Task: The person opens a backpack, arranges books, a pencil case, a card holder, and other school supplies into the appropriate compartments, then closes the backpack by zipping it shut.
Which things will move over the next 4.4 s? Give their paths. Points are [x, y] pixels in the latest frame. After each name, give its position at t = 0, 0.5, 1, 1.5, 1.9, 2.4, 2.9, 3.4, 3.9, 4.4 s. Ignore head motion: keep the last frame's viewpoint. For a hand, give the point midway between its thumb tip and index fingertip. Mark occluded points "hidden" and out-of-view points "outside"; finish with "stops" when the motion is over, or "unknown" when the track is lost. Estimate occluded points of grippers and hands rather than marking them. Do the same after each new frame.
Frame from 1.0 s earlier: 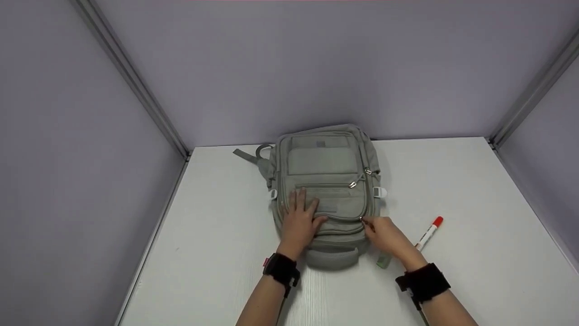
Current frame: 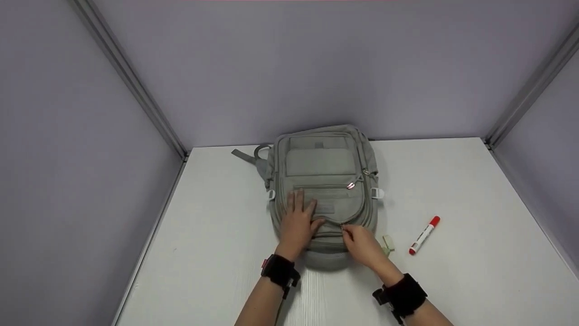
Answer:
left hand: [319, 210] [336, 223] [336, 226] [329, 228] [315, 225] [302, 225] [285, 221] [286, 220] [289, 225] [287, 220]
right hand: [341, 230] [342, 232] [344, 222] [343, 219] [346, 214] [346, 213] [349, 211] [346, 217] [327, 213] [325, 213]

